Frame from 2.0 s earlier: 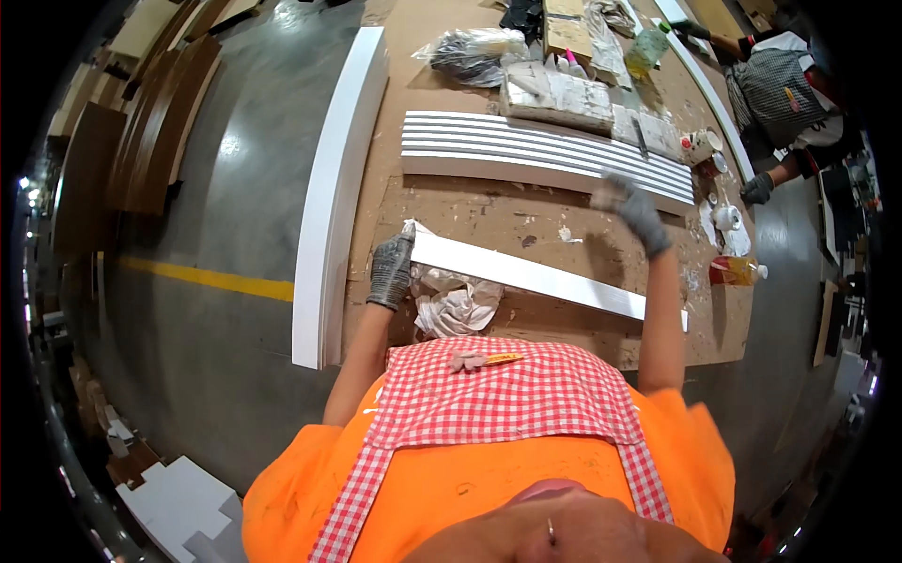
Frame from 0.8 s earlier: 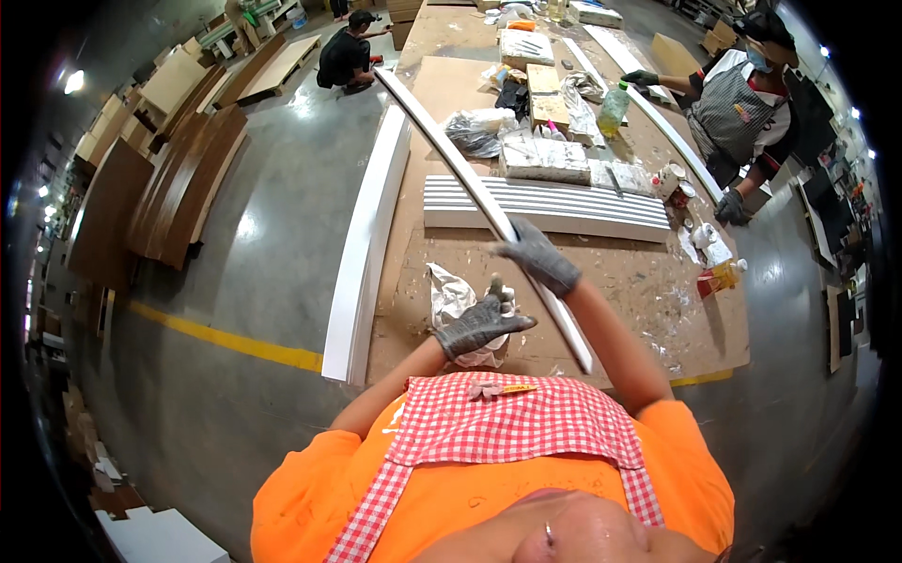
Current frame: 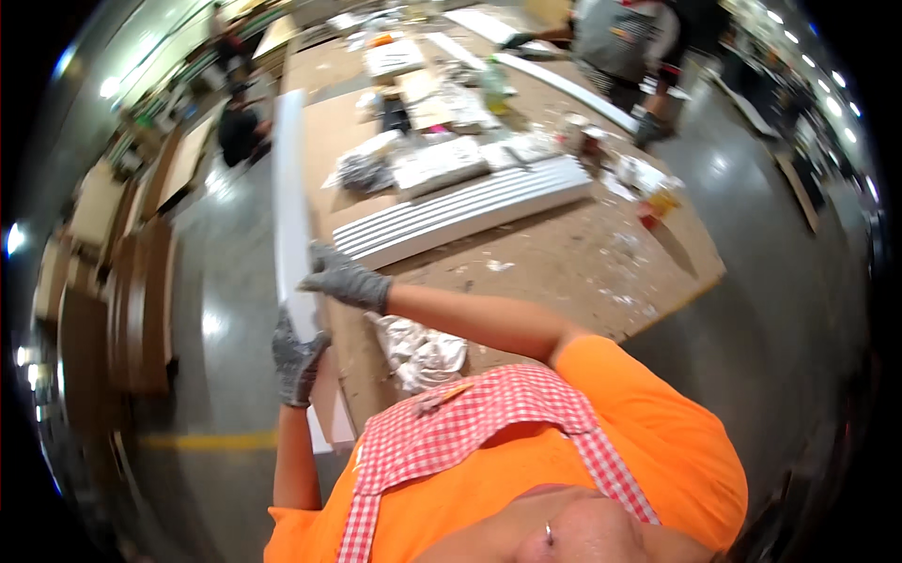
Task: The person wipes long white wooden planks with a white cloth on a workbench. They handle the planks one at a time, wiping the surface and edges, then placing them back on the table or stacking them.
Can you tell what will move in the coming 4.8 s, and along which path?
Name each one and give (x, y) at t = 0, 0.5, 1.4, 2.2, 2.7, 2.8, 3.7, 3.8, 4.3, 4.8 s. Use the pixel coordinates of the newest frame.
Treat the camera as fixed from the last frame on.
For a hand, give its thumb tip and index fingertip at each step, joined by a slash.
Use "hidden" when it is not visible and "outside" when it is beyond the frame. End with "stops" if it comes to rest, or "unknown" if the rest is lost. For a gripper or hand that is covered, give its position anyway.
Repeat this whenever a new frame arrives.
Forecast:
long white wooden plank: (295, 260) (283, 302) (294, 291) (290, 284) (289, 278) (295, 298) stops
long white wooden plank: (476, 224) (476, 224) (476, 224) (476, 224) (476, 224) (476, 224) (475, 206) (468, 209) (506, 266) (511, 286)
left hand: (332, 334)/(295, 302) (323, 381)/(286, 349) (319, 372)/(282, 339) (306, 303)/(285, 301) (309, 291)/(273, 283) (312, 268)/(278, 248) (364, 273)/(345, 272) (362, 277)/(344, 276) (381, 303)/(381, 312) (405, 320)/(401, 317)
right hand: (302, 284)/(311, 267) (301, 337)/(304, 316) (321, 335)/(313, 310) (485, 275)/(478, 267) (491, 293)/(490, 283) (479, 311)/(483, 284) (587, 196)/(605, 189) (581, 191)/(596, 185) (646, 234)/(651, 237) (643, 232)/(648, 228)

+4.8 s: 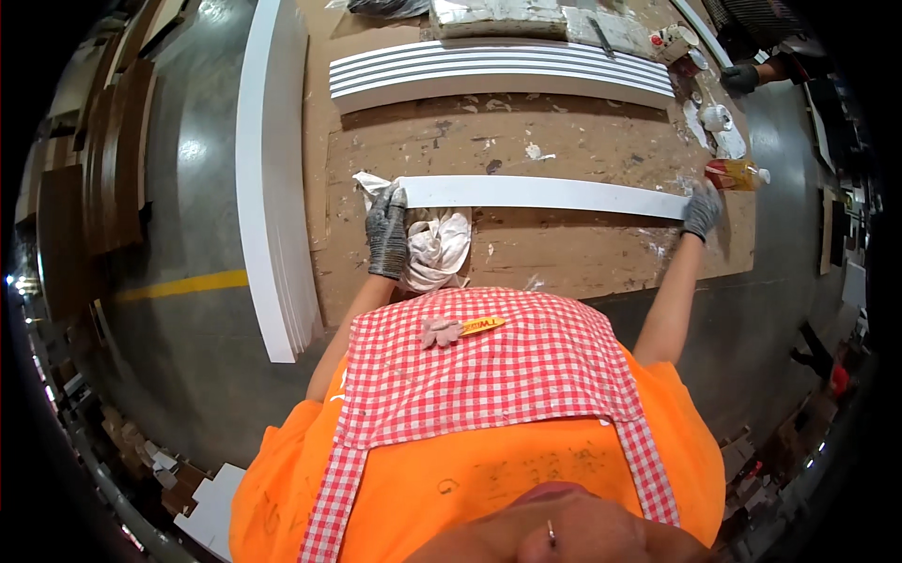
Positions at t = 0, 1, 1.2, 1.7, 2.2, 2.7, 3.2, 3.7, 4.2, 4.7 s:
long white wooden plank: (550, 193) (543, 190) (539, 189) (550, 195) (566, 197) stops
metal scraper blade: (602, 37) (601, 29) (521, 66) (450, 178) (417, 195) (607, 192) (641, 193) (669, 198) (705, 175) (594, 24)
left hand: (400, 191)/(396, 184) (409, 199)/(398, 174) (423, 215)/(400, 176) (427, 216)/(411, 181) (421, 215)/(407, 178) (418, 215)/(406, 176) (414, 213)/(402, 178) (407, 216)/(398, 179) (418, 216)/(403, 179) (418, 217)/(402, 182)
right hand: (698, 182)/(704, 180) (603, 44)/(616, 41) (534, 82)/(539, 76) (465, 194)/(466, 187) (432, 209)/(433, 200) (612, 203)/(607, 192) (641, 204)/(642, 196) (667, 201)/(667, 200) (696, 179)/(697, 171) (602, 32)/(598, 23)

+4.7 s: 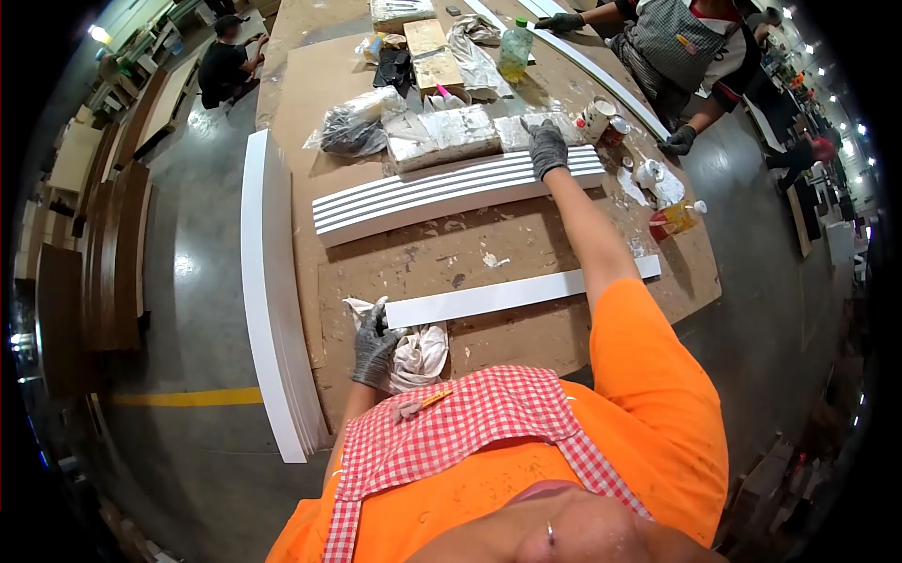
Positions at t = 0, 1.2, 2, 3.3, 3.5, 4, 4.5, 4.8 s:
long white wooden plank: (528, 291) (557, 280) (531, 288) (525, 290) (517, 290) (529, 290) (531, 291) (513, 293)
white cloth rag: (419, 353) (413, 319) (560, 277) (468, 292) (387, 311) (608, 294) (669, 308) (652, 296)
left hand: (402, 332)/(385, 303) (377, 279)/(400, 278) (386, 293)/(399, 297) (363, 292)/(411, 286) (352, 290)/(402, 287) (396, 306)/(400, 293) (409, 302)/(408, 282) (408, 319)/(405, 296)
right hand: (535, 132)/(530, 124) (412, 331)/(419, 309) (554, 278)/(571, 272) (463, 306)/(474, 285) (392, 325)/(392, 307) (615, 274)/(623, 275) (685, 278)/(687, 281) (669, 259)/(658, 259)

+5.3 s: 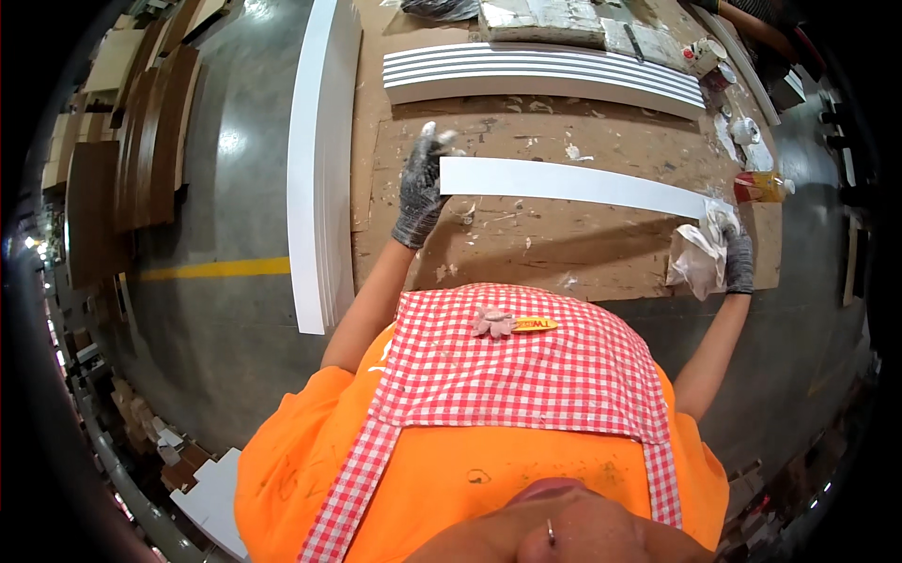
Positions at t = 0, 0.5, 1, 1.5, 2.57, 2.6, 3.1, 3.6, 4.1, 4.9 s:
long white wooden plank: (585, 183) (612, 184) (603, 191) (581, 190) (572, 243) stops
long white wooden plank: (550, 86) (550, 86) (550, 86) (550, 86) (550, 86) (550, 86) (549, 93) (569, 160) stops
white cloth rag: (699, 253) (553, 172) (711, 245) (706, 238) (724, 250) (721, 236) (693, 165) (707, 210) (554, 164) (475, 216)
left hand: (465, 170)/(453, 138) (461, 191)/(456, 169) (447, 174)/(451, 165) (417, 166)/(440, 164) (413, 173)/(411, 172) (407, 149)/(406, 149) (405, 96)/(389, 96) (424, 157)/(415, 167) (402, 151)/(422, 159) (420, 166)/(421, 163)
right hand: (724, 219)/(716, 214) (464, 179)/(481, 159) (730, 216)/(737, 223) (719, 204)/(729, 208) (740, 215)/(733, 211) (745, 200)/(737, 195) (702, 121)/(693, 120) (720, 167)/(725, 172) (475, 151)/(488, 141) (638, 47)/(648, 44)

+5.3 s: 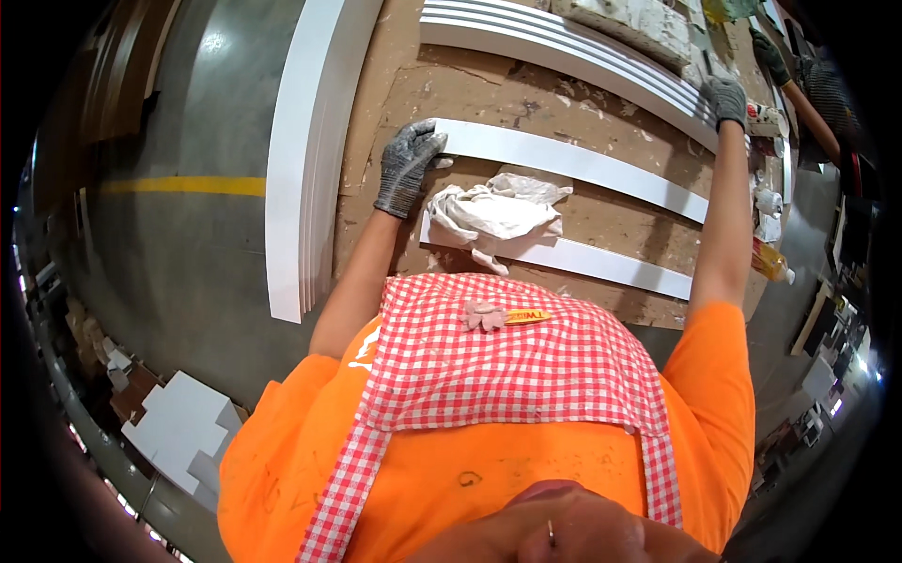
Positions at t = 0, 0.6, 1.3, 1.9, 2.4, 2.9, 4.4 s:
long white wooden plank: (585, 162) (598, 166) (584, 162) (595, 170) (595, 168) (598, 171) (606, 179)
metal scraper blade: (706, 65) (505, 120) (467, 120) (456, 135) (653, 163) (700, 195) (680, 201)
left hand: (442, 138)/(435, 125) (467, 159)/(441, 119) (463, 162)/(440, 118) (458, 164)/(439, 119) (462, 159)/(441, 119) (456, 147)/(442, 120) (476, 109)/(479, 97)
right hand: (707, 79)/(712, 80) (530, 133)/(522, 122) (495, 131)/(488, 120) (462, 149)/(467, 145) (651, 173)/(654, 175) (693, 199)/(695, 201) (673, 206)/(676, 199)

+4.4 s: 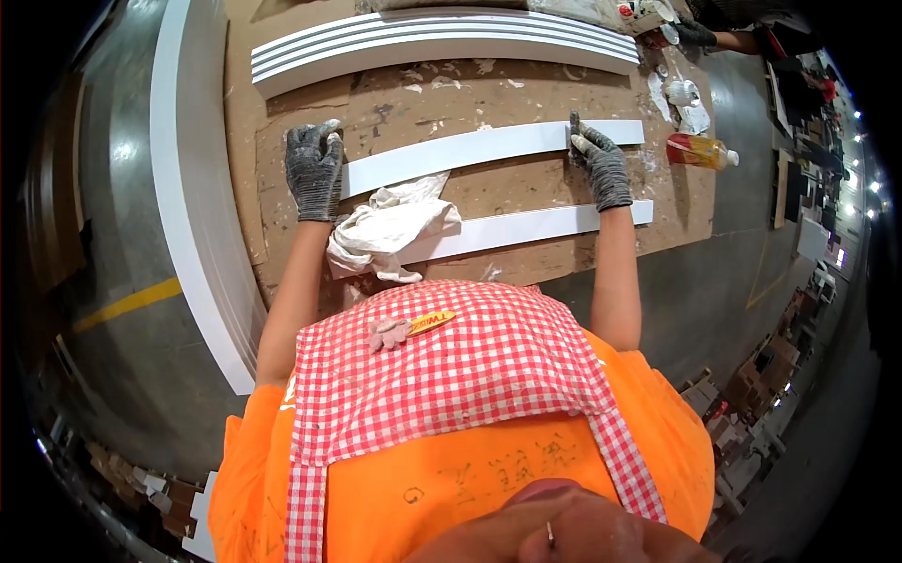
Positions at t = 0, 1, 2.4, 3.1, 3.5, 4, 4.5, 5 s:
metal scraper blade: (575, 129) (628, 130) (616, 133) (625, 128) (623, 127) (623, 129) (630, 130) (637, 127)
right hand: (575, 137)/(576, 130) (626, 134)/(629, 128) (619, 135)/(624, 135) (627, 127)/(630, 127) (622, 129)/(627, 128) (623, 135)/(626, 136) (630, 130)/(633, 129) (637, 128)/(639, 131)

